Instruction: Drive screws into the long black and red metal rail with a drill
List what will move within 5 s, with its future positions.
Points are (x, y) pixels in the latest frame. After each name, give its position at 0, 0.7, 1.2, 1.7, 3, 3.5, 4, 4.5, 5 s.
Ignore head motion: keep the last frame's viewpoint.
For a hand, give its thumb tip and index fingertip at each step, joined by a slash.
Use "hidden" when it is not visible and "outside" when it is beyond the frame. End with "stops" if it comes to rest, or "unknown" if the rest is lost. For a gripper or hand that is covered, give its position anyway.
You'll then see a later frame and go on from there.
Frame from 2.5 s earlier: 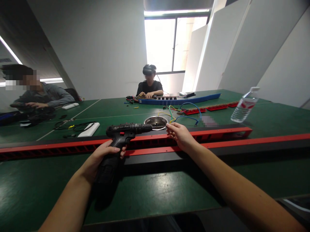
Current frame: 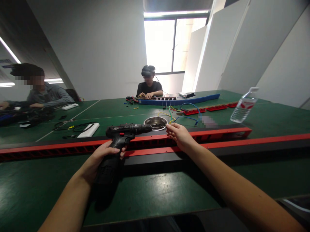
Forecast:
black cordless drill: (118, 143) (118, 143) (118, 143) (118, 143) (112, 122) (123, 117) (139, 112) (157, 107) (160, 106)
small screw: (166, 126) (165, 126) (166, 126) (166, 126) (164, 139) (165, 145) (165, 150) stops
left hand: (121, 150)/(124, 145) (121, 150)/(124, 146) (121, 150)/(125, 147) (121, 150)/(125, 146) (111, 131)/(112, 124) (119, 124)/(123, 113) unknown
right hand: (164, 125)/(169, 129) (165, 125)/(169, 129) (164, 125)/(168, 128) (165, 124)/(168, 128) (164, 138)/(166, 142) unknown

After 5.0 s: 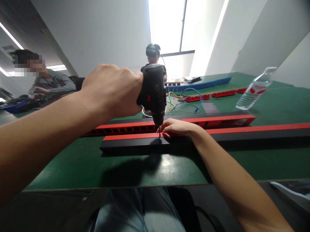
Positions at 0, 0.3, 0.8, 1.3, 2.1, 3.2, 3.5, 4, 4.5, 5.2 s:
black cordless drill: (152, 91) (150, 91) (123, 103) (103, 110) (110, 123) (110, 124) (109, 124) (112, 125) (115, 125) (115, 126)
small screw: hidden hidden hidden hidden hidden hidden hidden (148, 110) (159, 106) (161, 107)
left hand: (142, 103)/(137, 90) (142, 103)/(134, 91) (119, 119)/(124, 107) (113, 121)/(111, 115) (116, 124)/(118, 125) (116, 126)/(119, 127) (116, 126)/(118, 127) (119, 128)/(120, 128) (120, 130)/(122, 130) (121, 131)/(122, 131)
right hand: (166, 133)/(160, 136) (166, 135)/(158, 134) (162, 138)/(159, 137) (160, 138)/(159, 137) (157, 120)/(159, 118) (153, 118)/(153, 116) (152, 114)/(155, 114) (146, 110)/(148, 114) (158, 106)/(159, 111) (161, 106)/(161, 112)

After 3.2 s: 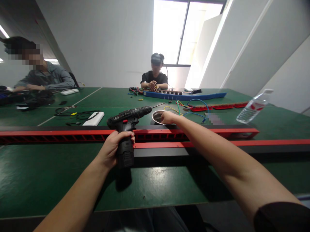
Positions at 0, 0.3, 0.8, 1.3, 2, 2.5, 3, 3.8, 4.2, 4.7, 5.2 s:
black cordless drill: (125, 131) (125, 130) (129, 132) (132, 132) stops
small screw: hidden hidden (163, 118) (176, 115) (178, 116) stops
left hand: (133, 133)/(134, 134) (134, 134)/(134, 135) (137, 136)/(136, 135) (138, 138)/(138, 138) (139, 140)/(138, 140) stops
right hand: (161, 125)/(160, 123) (160, 121)/(163, 122) (162, 117)/(162, 122) (177, 115)/(175, 119) (180, 114)/(177, 121) stops

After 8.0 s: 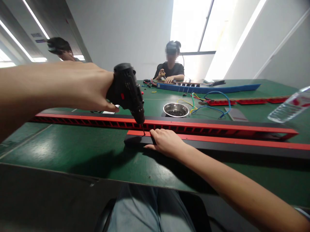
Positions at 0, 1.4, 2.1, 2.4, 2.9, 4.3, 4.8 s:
black cordless drill: (124, 90) (131, 90) (113, 106) (105, 113) (145, 113) (138, 118) (136, 118)
long black and red metal rail: (230, 147) (230, 147) (234, 146) (229, 146) (191, 143) (181, 143) (181, 143)
right hand: (145, 147)/(152, 136) (145, 147)/(151, 136) (222, 154)/(227, 141) (202, 153)/(211, 142) (160, 152)/(174, 141) (181, 108)/(181, 111) (171, 117)/(166, 111)

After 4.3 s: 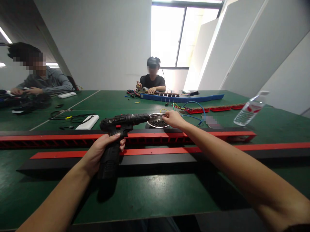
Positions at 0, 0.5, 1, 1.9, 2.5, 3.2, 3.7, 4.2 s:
left hand: (123, 136)/(125, 136) (120, 135)/(123, 136) (120, 135)/(123, 137) (125, 139)/(125, 141) stops
right hand: (164, 118)/(164, 121) (155, 128)/(150, 121) (156, 122)/(160, 123) (170, 120)/(170, 123) (171, 119)/(173, 125) stops

